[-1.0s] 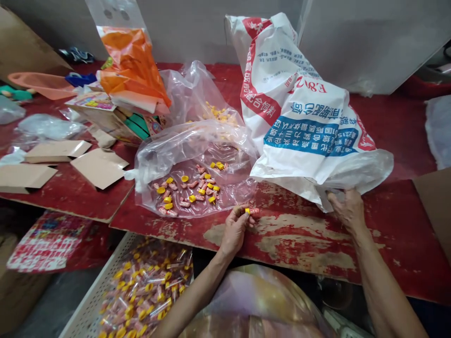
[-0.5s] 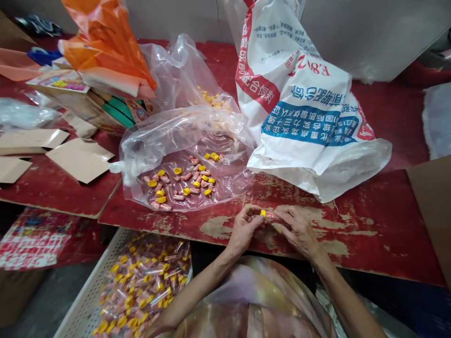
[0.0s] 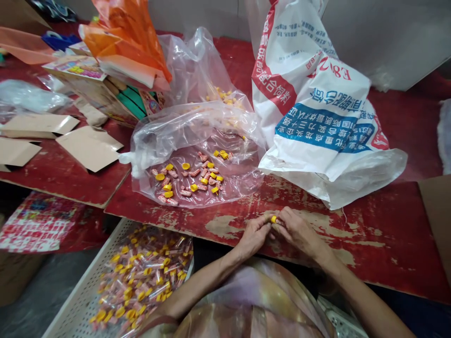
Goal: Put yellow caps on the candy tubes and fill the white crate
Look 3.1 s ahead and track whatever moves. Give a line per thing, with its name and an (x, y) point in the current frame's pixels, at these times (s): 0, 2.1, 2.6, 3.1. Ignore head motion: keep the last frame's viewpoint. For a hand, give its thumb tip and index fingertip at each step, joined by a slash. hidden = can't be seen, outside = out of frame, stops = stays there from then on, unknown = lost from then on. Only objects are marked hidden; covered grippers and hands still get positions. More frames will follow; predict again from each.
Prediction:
left hand: (273, 228)/(285, 221) (236, 150)/(244, 147) (235, 151)/(240, 146) (225, 178)/(223, 176)

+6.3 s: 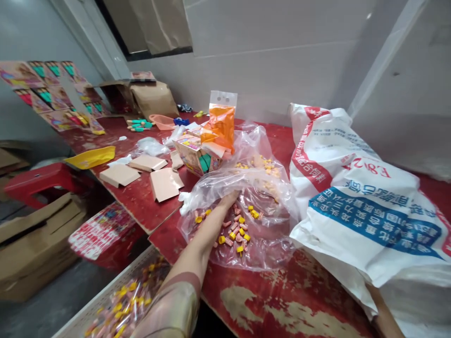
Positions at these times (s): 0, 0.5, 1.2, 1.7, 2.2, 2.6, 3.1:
pink candy with yellow cap: hidden hidden (307, 298) (319, 312) (314, 312) (319, 324) (325, 329)

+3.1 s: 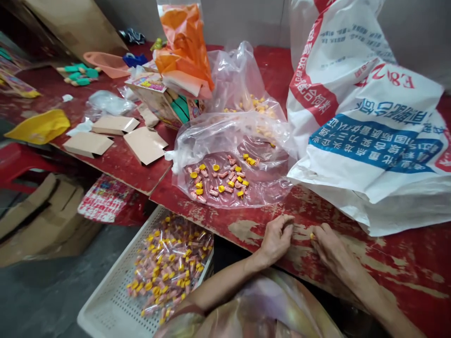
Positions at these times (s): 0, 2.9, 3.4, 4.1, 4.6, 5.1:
pink candy with yellow cap: hidden hidden (267, 202) (270, 207) (300, 230) (301, 233)
clear plastic tube: hidden hidden hidden (420, 253) (318, 236) (310, 239)
left hand: (291, 227)/(300, 222) (246, 171)/(244, 170) (266, 202)/(264, 201) (270, 211)/(264, 200) (302, 234)/(297, 226) (301, 238)/(305, 226)
right hand: (313, 240)/(315, 245) (346, 195)/(347, 190) unknown

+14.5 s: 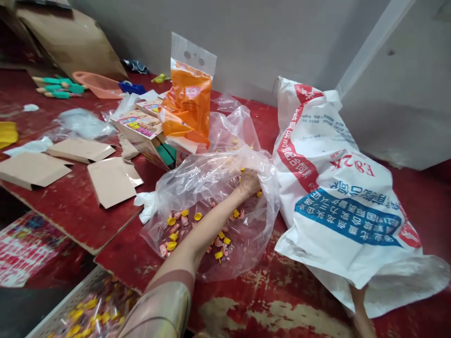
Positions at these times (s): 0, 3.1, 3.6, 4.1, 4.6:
pink candy with yellow cap: hidden (235, 320) (234, 319) (248, 324) (281, 337)
left hand: (261, 181)/(263, 179) (241, 322)/(237, 324) (238, 324)/(234, 326) (248, 330)/(240, 316) outside/(271, 325)

